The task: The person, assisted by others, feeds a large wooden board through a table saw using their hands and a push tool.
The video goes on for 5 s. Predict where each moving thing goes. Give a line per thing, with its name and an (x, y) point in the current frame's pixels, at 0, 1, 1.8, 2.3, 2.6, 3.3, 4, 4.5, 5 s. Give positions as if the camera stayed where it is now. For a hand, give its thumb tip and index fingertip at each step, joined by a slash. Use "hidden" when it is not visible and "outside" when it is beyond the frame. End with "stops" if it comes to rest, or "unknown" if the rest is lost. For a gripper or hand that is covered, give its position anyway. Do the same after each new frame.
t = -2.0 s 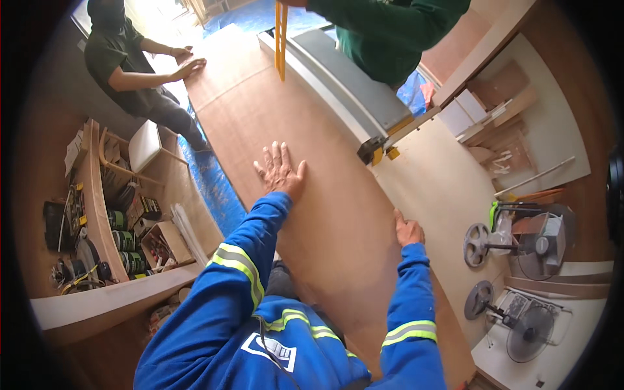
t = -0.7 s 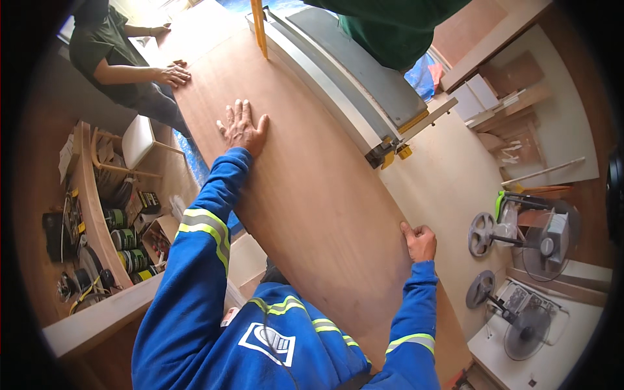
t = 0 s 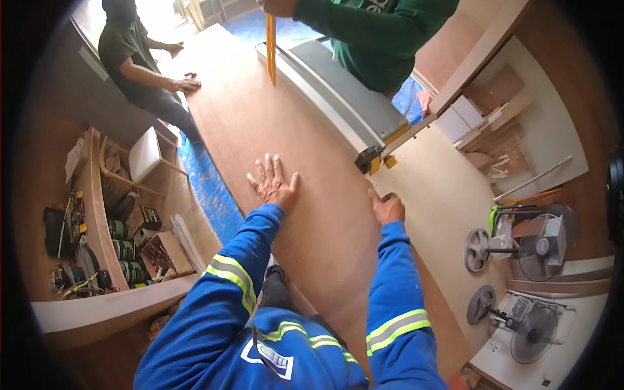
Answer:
long plywood board: (288, 146) (275, 140) (273, 139) (263, 139) (252, 129) (264, 133) (256, 131) (249, 117) (251, 120)
left hand: (295, 175)/(274, 157) (266, 142)/(247, 127) unknown
right hand: (370, 192)/(386, 201) (387, 221)/(402, 232) (368, 194)/(385, 205) (403, 237)/(415, 251) (391, 217)/(401, 226) (414, 265)/(427, 277) (418, 256)/(429, 274) (401, 233)/(413, 251) (376, 203)/(391, 215)

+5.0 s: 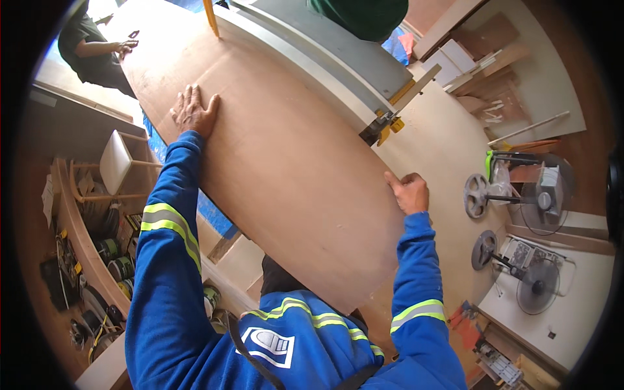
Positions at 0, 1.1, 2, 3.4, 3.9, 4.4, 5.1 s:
long plywood board: (216, 96) (211, 93) (199, 77) (190, 68) (182, 60) (176, 49) (163, 48)
left hand: (215, 97)/(193, 86) (275, 148)/(240, 129) (231, 111)/(205, 98) (225, 118)/(204, 107) (212, 103)/(194, 93) (197, 87)/(180, 81) unknown
right hand: (386, 174)/(403, 184) (373, 242)/(380, 233) (315, 225)/(308, 205) (248, 173)/(241, 144) (227, 153)/(223, 125) unknown

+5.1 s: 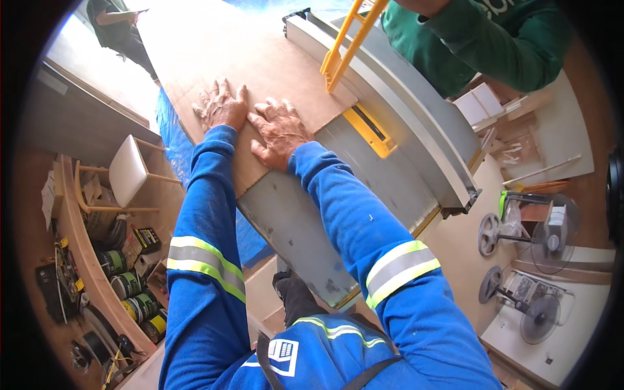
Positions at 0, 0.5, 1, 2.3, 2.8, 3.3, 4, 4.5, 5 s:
long plywood board: (222, 54) (220, 48) (206, 48) (182, 40) (130, 134) (268, 353) outside outside (497, 360)
right hand: (253, 144)/(253, 112) (241, 122)/(242, 95) (233, 106)/(234, 82) (226, 105)/(231, 107) (246, 280)/(247, 276) (400, 367)/(389, 359) outside outside outside/(536, 386)

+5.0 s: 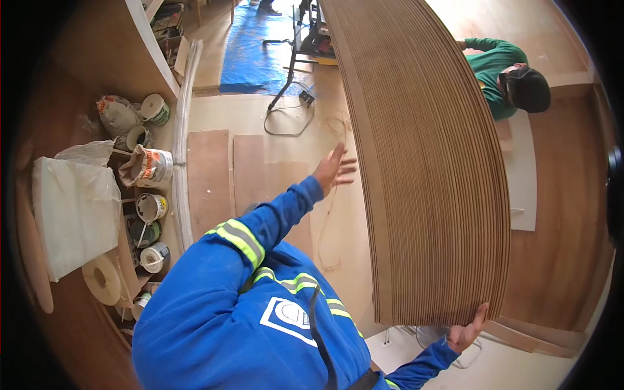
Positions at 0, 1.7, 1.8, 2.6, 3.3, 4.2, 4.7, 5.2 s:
long plywood board: (424, 146) (407, 190) (409, 201) (398, 238) (363, 210) (368, 307) (372, 302) (369, 287)
left hand: (343, 144)/(350, 153) (374, 242)/(371, 238) (378, 246)/(374, 240) (404, 271)/(404, 264) (358, 317)/(362, 319) (338, 242)/(342, 239) unknown
right hand: (486, 306)/(487, 295) (437, 366)/(433, 353) (431, 376)/(432, 360) outside/(399, 383) (363, 375)/(361, 369) (352, 373)/(353, 367) (355, 371)/(353, 366) (339, 362)/(331, 362)

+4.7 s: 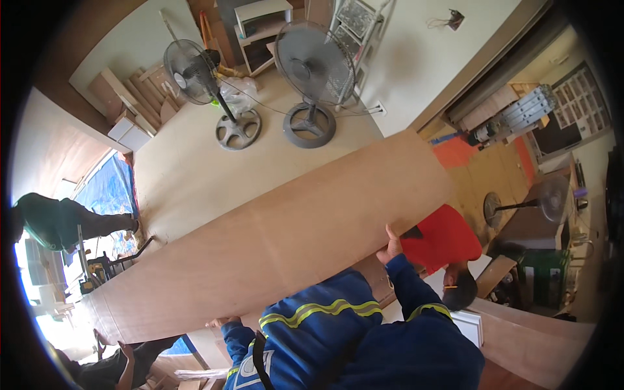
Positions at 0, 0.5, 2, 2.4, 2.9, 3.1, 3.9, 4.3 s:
long plywood board: (263, 249) (246, 259) (166, 298) (157, 299) stops
right hand: (388, 224)/(383, 220) (359, 272)/(366, 274) (220, 217)/(237, 209) (230, 216)/(249, 209) (227, 224)/(244, 218) stops

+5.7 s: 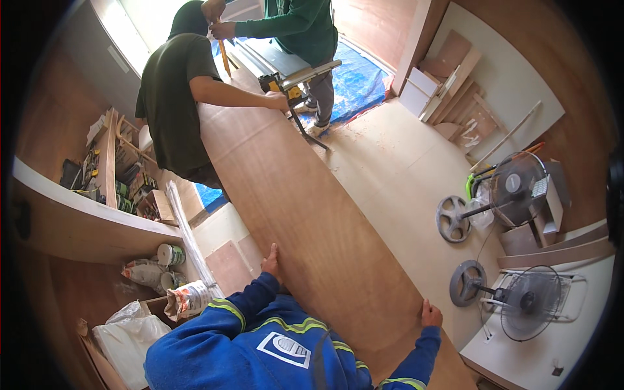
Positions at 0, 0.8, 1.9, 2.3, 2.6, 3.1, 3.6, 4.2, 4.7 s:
left hand: (273, 243)/(277, 251) (273, 241)/(274, 247) (268, 233)/(265, 241) stops
right hand: (426, 300)/(426, 312) (423, 298)/(425, 308) (419, 289)/(422, 302) unknown

